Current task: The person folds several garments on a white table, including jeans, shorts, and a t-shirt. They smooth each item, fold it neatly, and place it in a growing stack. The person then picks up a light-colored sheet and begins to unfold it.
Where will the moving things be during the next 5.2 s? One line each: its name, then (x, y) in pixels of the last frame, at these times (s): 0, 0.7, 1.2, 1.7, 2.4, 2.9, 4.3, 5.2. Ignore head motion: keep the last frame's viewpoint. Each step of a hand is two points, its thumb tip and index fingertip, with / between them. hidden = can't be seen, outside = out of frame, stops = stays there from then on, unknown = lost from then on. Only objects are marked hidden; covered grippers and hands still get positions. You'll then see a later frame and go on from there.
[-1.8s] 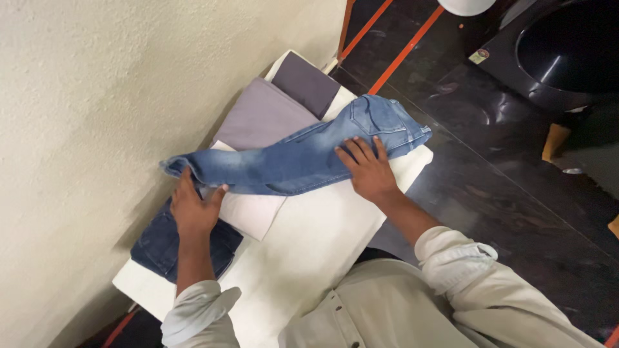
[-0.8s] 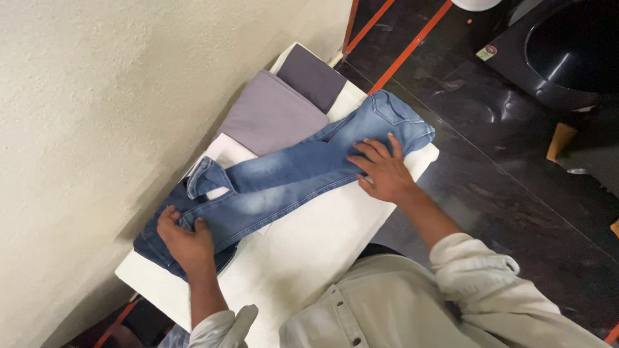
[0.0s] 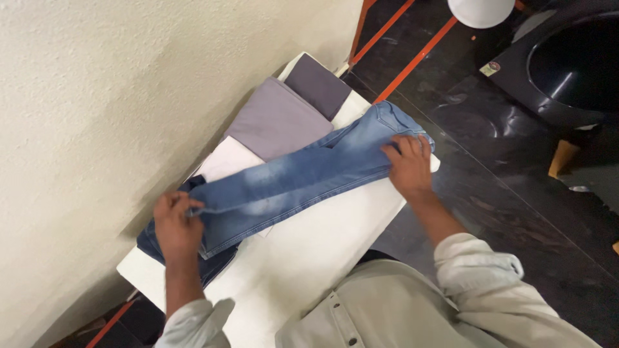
faded blue jeans: (308, 177) (296, 182) (218, 194) (247, 229) (261, 261) (297, 261) (296, 277) (283, 281)
left hand: (191, 215)/(199, 203) (200, 229)/(180, 225) (104, 293)/(74, 282) (187, 347)/(172, 344) outside outside outside outside
right hand: (398, 162)/(383, 148) (397, 150)/(383, 132) (333, 109)/(330, 97) (318, 194)/(285, 183) (340, 199)/(306, 192) (336, 231)/(314, 214) (306, 227)/(305, 214) (305, 215)/(290, 205)

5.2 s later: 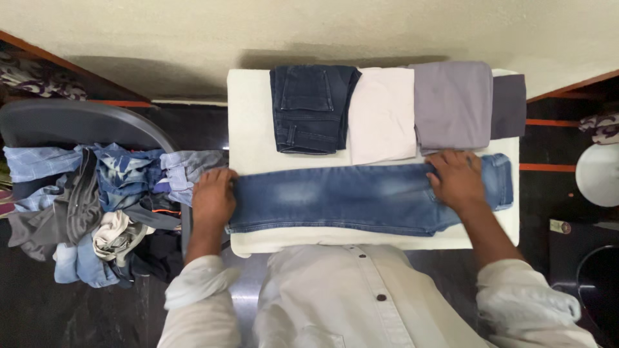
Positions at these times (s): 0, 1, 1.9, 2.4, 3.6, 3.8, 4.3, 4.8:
faded blue jeans: (372, 198) (375, 194) (376, 203) (376, 204) (362, 192) (377, 193) (402, 192) (411, 195)
left hand: (229, 185)/(233, 176) (268, 220)/(273, 207) (237, 196)/(237, 195) (235, 193)/(230, 191) (218, 194)/(207, 199) (254, 191)/(242, 179) (347, 186)/(355, 173) (350, 203)/(335, 193)
right hand: (429, 176)/(430, 158) (433, 229)/(417, 211) (425, 194)/(437, 162) (457, 188)/(485, 163) (480, 177)/(508, 155) (424, 176)/(438, 155) (402, 182)/(402, 162) (442, 190)/(444, 184)

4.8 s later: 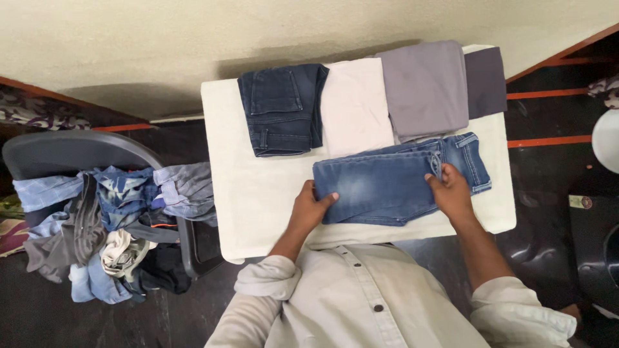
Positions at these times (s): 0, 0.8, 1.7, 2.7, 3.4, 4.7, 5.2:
faded blue jeans: (397, 184) (324, 199) (325, 198) (279, 198) (275, 198) (316, 186) (308, 197)
left hand: (335, 196)/(321, 188) (244, 209)/(234, 198) (259, 190)/(262, 187) (213, 182)/(215, 182) (217, 183)/(217, 182) (310, 189)/(307, 166) (281, 175)/(281, 157)
right hand: (428, 176)/(430, 169) (353, 194)/(353, 188) (379, 183)/(381, 179) (309, 184)/(306, 161) (303, 176)/(311, 156) (349, 163)/(342, 166) (318, 183)/(322, 175)

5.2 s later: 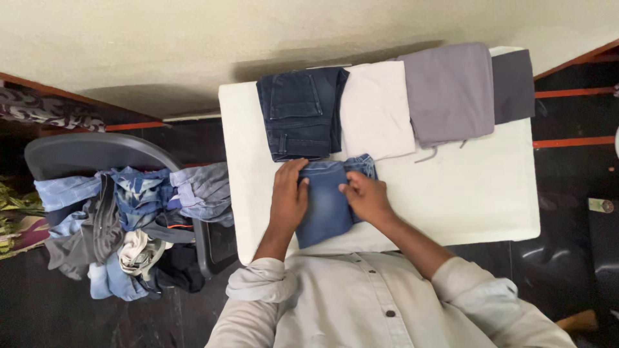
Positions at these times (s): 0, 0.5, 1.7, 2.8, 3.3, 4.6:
faded blue jeans: (331, 201) (346, 197) (350, 207) (337, 160) (345, 197) (312, 137)
left hand: (305, 179)/(306, 161) (335, 165)/(334, 157) (336, 218)/(320, 201) (267, 163)/(307, 161) (316, 205)/(318, 178) (243, 112)/(265, 103)
right hand: (341, 186)/(344, 178) (376, 178)/(380, 167) (365, 206)/(387, 176) (359, 207)/(339, 196) (373, 220)/(365, 213) (355, 157)/(351, 131)

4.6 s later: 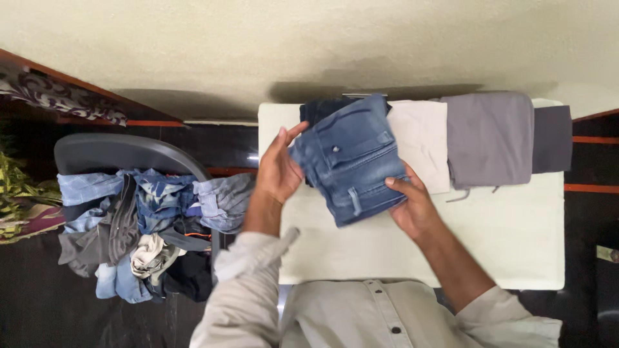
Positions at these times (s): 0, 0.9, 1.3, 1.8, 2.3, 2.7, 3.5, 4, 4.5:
faded blue jeans: (350, 159) (348, 146) (345, 146) (340, 147) (340, 147) (345, 137) stops
left hand: (292, 133)/(309, 125) (327, 137)/(304, 115) (322, 125)/(296, 113) (308, 102)/(313, 98) (306, 102)/(314, 97) (321, 106)/(315, 92) (325, 135)/(323, 112) (326, 134)/(325, 112) (243, 195)/(237, 176)
right hand: (387, 182)/(384, 157) (366, 156)/(373, 140) (365, 153)/(391, 113) (338, 134)/(347, 101) (341, 131)/(350, 99) (341, 133)/(352, 103) (337, 152)/(342, 125) (334, 154)/(341, 126) (289, 177)/(297, 151)

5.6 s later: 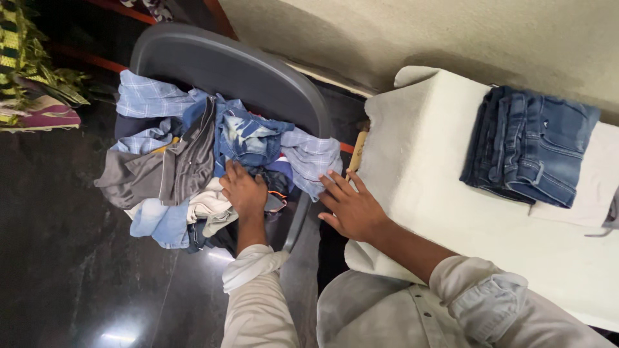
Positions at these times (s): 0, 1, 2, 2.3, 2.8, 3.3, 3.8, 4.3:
blue jeans with bleached streaks: (248, 137) (326, 144) (553, 264) (613, 255) (542, 255) (553, 248) (545, 256) (547, 259)
left hand: (259, 178)/(236, 162) (378, 188)/(382, 167) (527, 256)/(525, 244) (610, 276)/outside (494, 281)/(504, 269) (523, 282)/(547, 269) (482, 281)/(521, 260) (479, 251)/(484, 240)
right hand: (321, 217)/(320, 193) (390, 165)/(392, 151) outside outside outside outside outside outside

